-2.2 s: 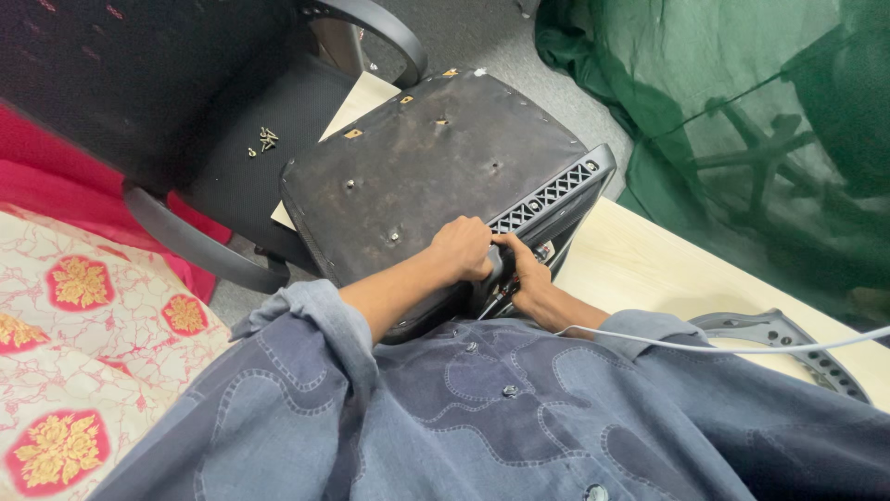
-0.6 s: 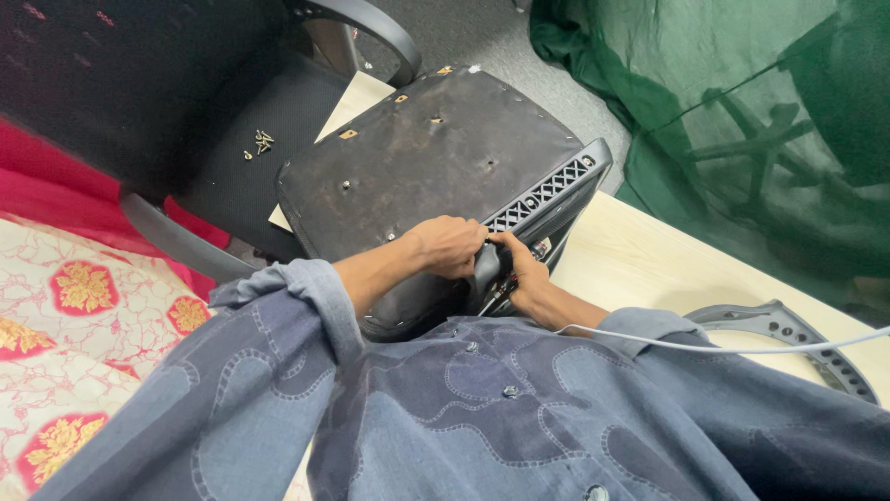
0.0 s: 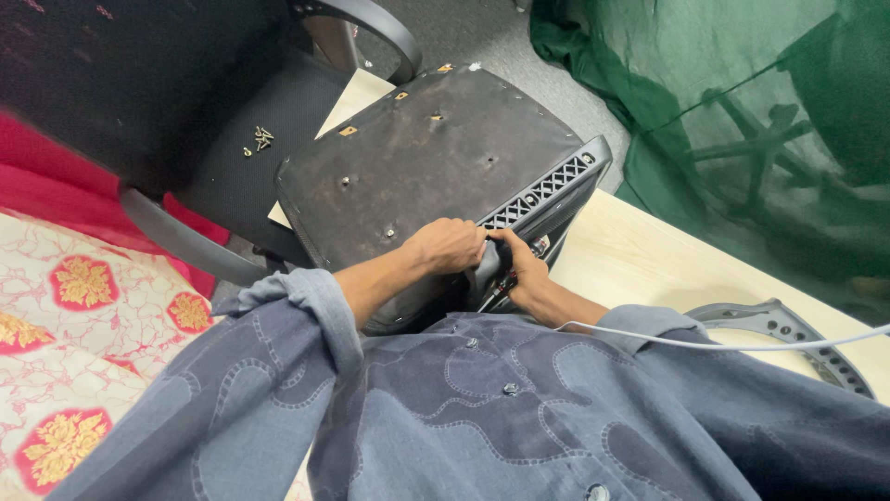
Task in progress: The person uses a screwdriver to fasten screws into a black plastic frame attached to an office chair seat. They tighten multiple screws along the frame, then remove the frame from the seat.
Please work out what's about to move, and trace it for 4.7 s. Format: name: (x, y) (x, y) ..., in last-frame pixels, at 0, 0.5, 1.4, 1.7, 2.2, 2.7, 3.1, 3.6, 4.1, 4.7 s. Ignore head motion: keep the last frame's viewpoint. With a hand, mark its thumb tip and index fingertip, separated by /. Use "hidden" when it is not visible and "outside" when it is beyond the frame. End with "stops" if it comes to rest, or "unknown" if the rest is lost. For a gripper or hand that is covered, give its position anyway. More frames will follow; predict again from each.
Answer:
black office chair seat: (421, 182) (421, 182) (421, 182) (421, 182) (389, 171) (382, 151) (391, 159) (399, 172) (392, 179) (388, 172)
black plastic armrest frame: (534, 210) (534, 209) (532, 213) (531, 208) (513, 191) (502, 181) (512, 196) (522, 211) (522, 210) (510, 191)
screwdriver with red-black handle: (505, 284) (507, 283) (511, 288) (507, 281) (501, 261) (490, 227) (499, 240) (508, 254) (509, 259) (504, 270)
metal screw: hidden hidden (432, 252) (418, 258) (302, 209) (233, 152) (246, 147) (250, 154) (233, 161) hidden
left hand: (483, 247)/(466, 244) (464, 220)/(457, 247) (426, 259)/(433, 267) (412, 269)/(417, 265) (303, 224)/(308, 224) (242, 165)/(248, 168) (253, 162)/(255, 162) (251, 167)/(254, 169) (313, 178)/(318, 179) (468, 235)/(471, 243)
right hand: (495, 234)/(499, 246) (497, 233)/(500, 243) (494, 238)/(498, 245) (493, 234)/(500, 244) (484, 222)/(487, 232) (476, 210)/(477, 220) (486, 225)/(485, 235) (495, 240)/(493, 253) (494, 242)/(494, 251) (484, 229)/(493, 240)

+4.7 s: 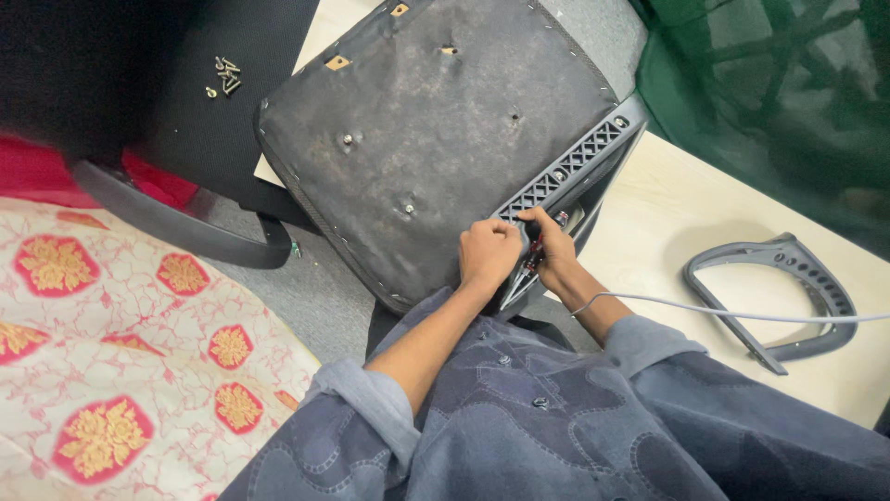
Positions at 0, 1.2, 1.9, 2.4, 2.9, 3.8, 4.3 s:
black office chair seat: (438, 139) (430, 120) (429, 116) (424, 111) (436, 113) (469, 154) (472, 162)
black plastic armrest frame: (563, 185) (537, 169) (537, 169) (528, 172) (517, 183) (516, 243) (514, 251)
screwdriver with red-black handle: (535, 260) (513, 223) (533, 234) (548, 214) (548, 222) (568, 309) (669, 257)
left hand: (514, 228)/(513, 233) (461, 227)/(490, 226) (451, 226)/(485, 234) (439, 224)/(475, 240) (447, 177)/(464, 179) (473, 214)/(468, 234) (467, 217)/(461, 245)
right hand: (524, 216)/(528, 225) (495, 189)/(497, 210) (559, 163)/(539, 179) (570, 137)/(560, 154) (571, 155)/(567, 170) (577, 242)/(561, 260) (703, 207)/(695, 231)

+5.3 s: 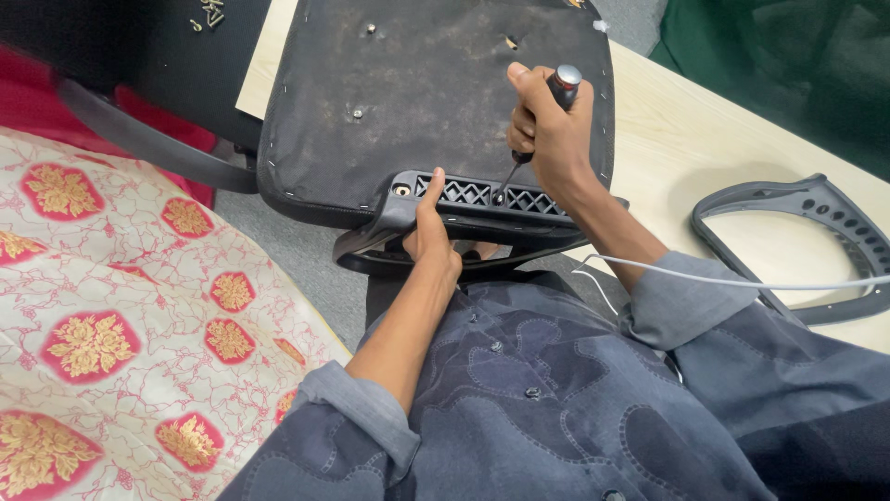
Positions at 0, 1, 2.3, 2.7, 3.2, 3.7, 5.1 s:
black plastic armrest frame: (491, 216) (486, 214) (472, 222) stops
screwdriver with red-black handle: (535, 132) (529, 139) (502, 151) (511, 153) (496, 148) stops
left hand: (438, 171)/(444, 197) (435, 170)/(439, 199) (429, 175)/(428, 208) stops
right hand: (514, 72)/(538, 116) (585, 66)/(531, 111) (514, 148)/(500, 120) (519, 142)/(510, 137) (490, 128)/(496, 121) (504, 137)/(496, 120) (501, 153)/(508, 115)

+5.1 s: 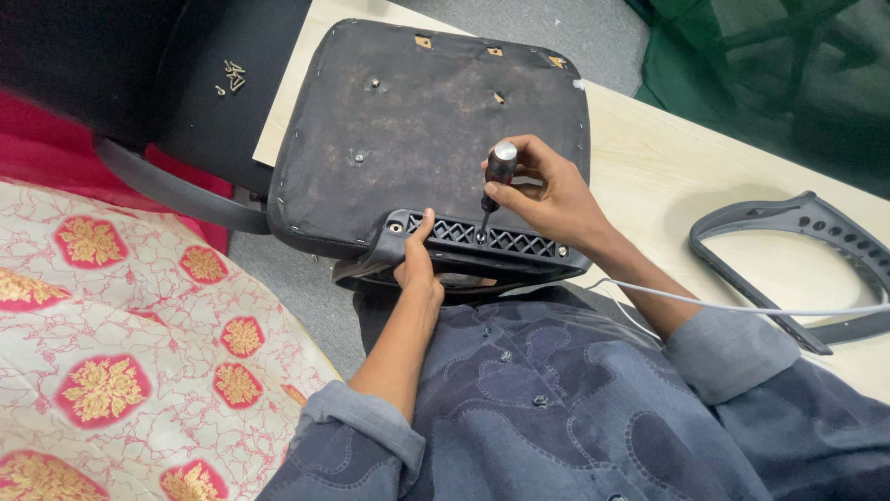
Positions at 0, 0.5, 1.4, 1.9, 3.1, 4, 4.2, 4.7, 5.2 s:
screwdriver with red-black handle: (494, 188) (503, 185) (497, 182) (506, 185) (505, 210) stops
right hand: (492, 192)/(496, 158) (490, 179)/(496, 160) (496, 179)/(489, 149) (509, 153)/(513, 167) (526, 213)/(481, 229) (508, 217)/(457, 192) (494, 210)/(492, 197) (517, 207)/(478, 210) (505, 205)/(495, 193)

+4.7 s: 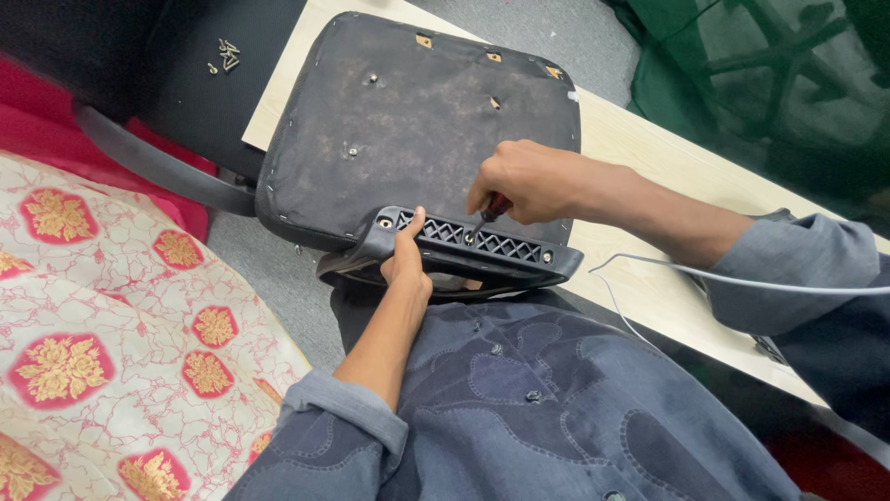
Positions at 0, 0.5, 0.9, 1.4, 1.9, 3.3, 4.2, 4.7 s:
right hand: (510, 205)/(471, 206) (498, 203)/(489, 192) (499, 209)/(466, 188) (500, 201)/(489, 185) (493, 219)/(471, 186) (491, 203)/(472, 181) (490, 202)/(461, 176) (480, 187)/(499, 176)

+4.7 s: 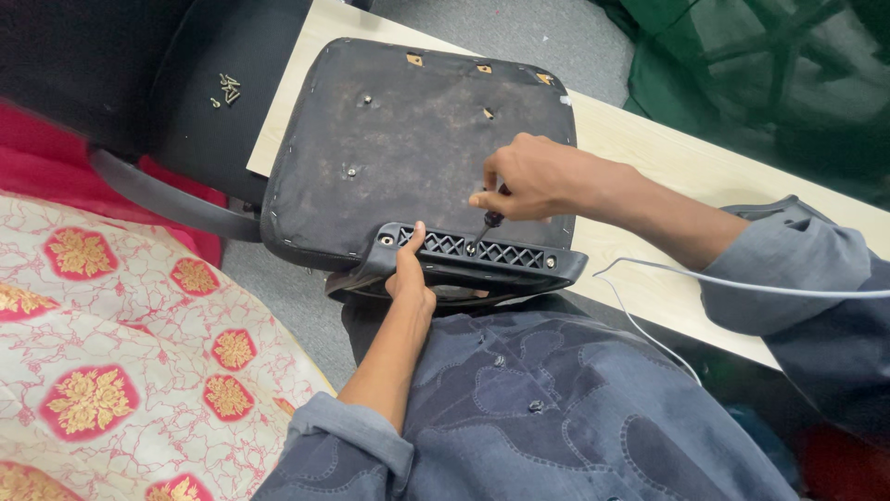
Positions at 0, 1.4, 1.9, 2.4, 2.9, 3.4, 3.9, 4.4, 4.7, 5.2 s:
black office chair seat: (420, 157) (419, 156) (430, 153) (422, 161) (420, 173) (424, 170) (433, 181) stops
screwdriver with red-black handle: (495, 210) (493, 199) (502, 216) (497, 239) (496, 251) (483, 211) (460, 232) stops
left hand: (420, 224)/(424, 255) (422, 219)/(421, 243) (425, 223)/(421, 256) (425, 232)/(427, 258) (427, 241)/(426, 274) (423, 238)/(426, 260) stops
right hand: (481, 201)/(498, 188) (479, 189)/(508, 185) (509, 226)/(486, 221) (497, 246)/(508, 243) (506, 254)/(494, 240) (504, 224)/(499, 205) (481, 246)/(479, 231) (475, 265)/(479, 252) (474, 268)/(474, 258) (474, 266)/(472, 263)

